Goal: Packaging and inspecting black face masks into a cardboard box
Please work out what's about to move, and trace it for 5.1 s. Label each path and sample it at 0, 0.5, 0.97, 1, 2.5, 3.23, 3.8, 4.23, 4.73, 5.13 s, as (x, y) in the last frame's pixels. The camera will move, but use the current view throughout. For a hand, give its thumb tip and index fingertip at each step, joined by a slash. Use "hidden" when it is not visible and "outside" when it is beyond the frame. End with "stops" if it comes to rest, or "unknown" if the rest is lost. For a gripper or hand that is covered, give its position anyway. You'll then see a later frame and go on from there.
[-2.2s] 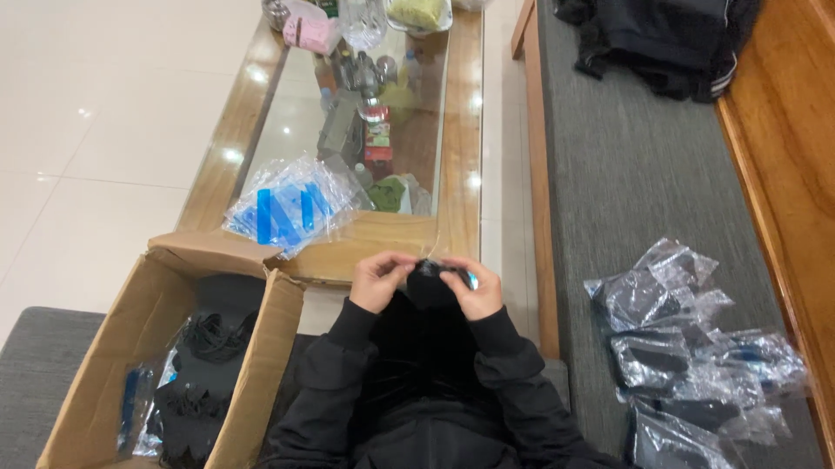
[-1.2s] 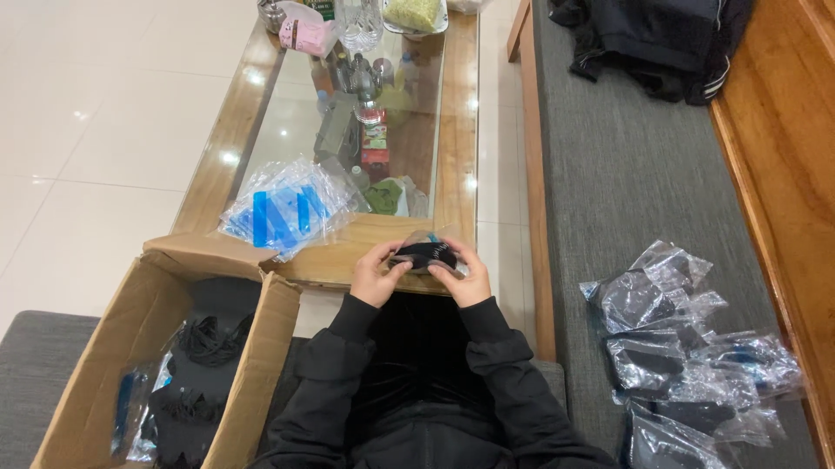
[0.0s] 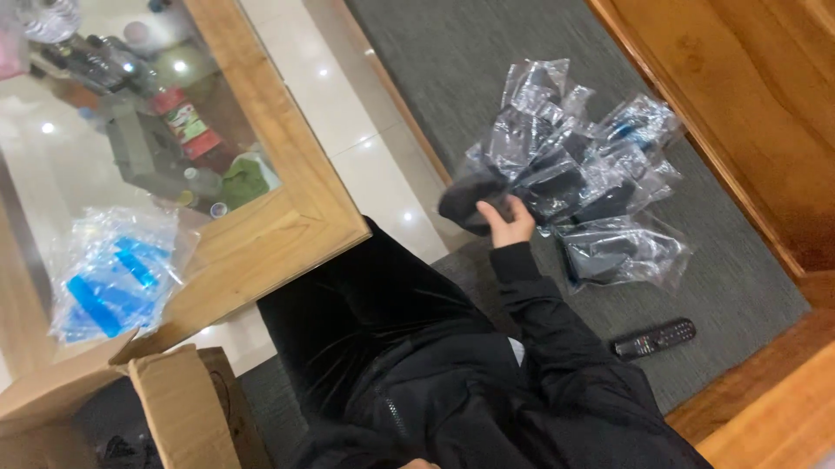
black mask in clear plastic bag: (472, 198) (569, 228) (550, 242) stops
stack of black face masks: (115, 423) (115, 423) (115, 423) (115, 423) (125, 414) (120, 401) outside (243, 329) (245, 300) (255, 276)
right hand: (473, 203)/(499, 195) (571, 236)/(608, 233) (549, 211)/(586, 189) (530, 209)/(562, 184) (343, 316)/(332, 315) (342, 316)/(332, 316) (296, 351)/(279, 357) outside (496, 359)/(485, 351) (270, 306)/(226, 235)

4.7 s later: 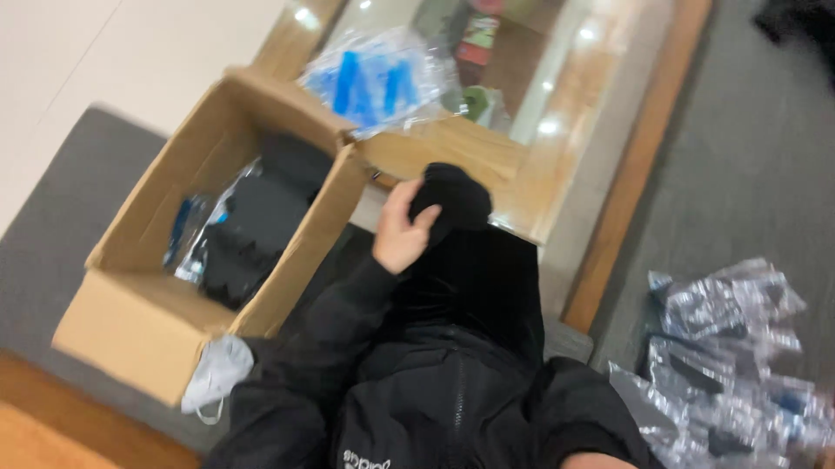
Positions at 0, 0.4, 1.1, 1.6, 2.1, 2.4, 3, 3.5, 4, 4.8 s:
stack of black face masks: (451, 201) (482, 192) (488, 187) (480, 191) (461, 198) (447, 211) (441, 210) (443, 211) (443, 210) (434, 209)
left hand: (437, 205)/(427, 180) (454, 197)/(461, 173) (481, 203)/(501, 156) (478, 215)/(494, 163) (476, 232)/(470, 220) (461, 230)/(458, 223) (459, 228)/(446, 211) (459, 231)/(440, 213) (458, 228)/(443, 212) (448, 225)/(447, 212)
right hand: (605, 462)/(593, 443) (477, 228)/(532, 160) (486, 203)/(510, 178) (482, 207)/(503, 185) (481, 213)/(497, 193) (455, 224)/(484, 201) (460, 239)/(485, 210) (460, 238)/(484, 216) (460, 240)/(473, 230) (528, 211)/(529, 217)

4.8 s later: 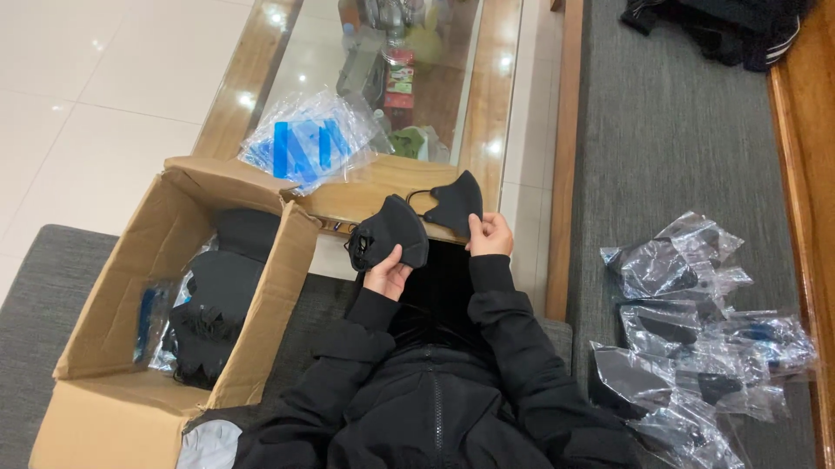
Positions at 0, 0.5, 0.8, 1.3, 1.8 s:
right hand: (472, 215)/(476, 220) (464, 225)/(473, 210) (464, 227)/(474, 215) (424, 232)/(429, 214) (415, 228)/(426, 201)

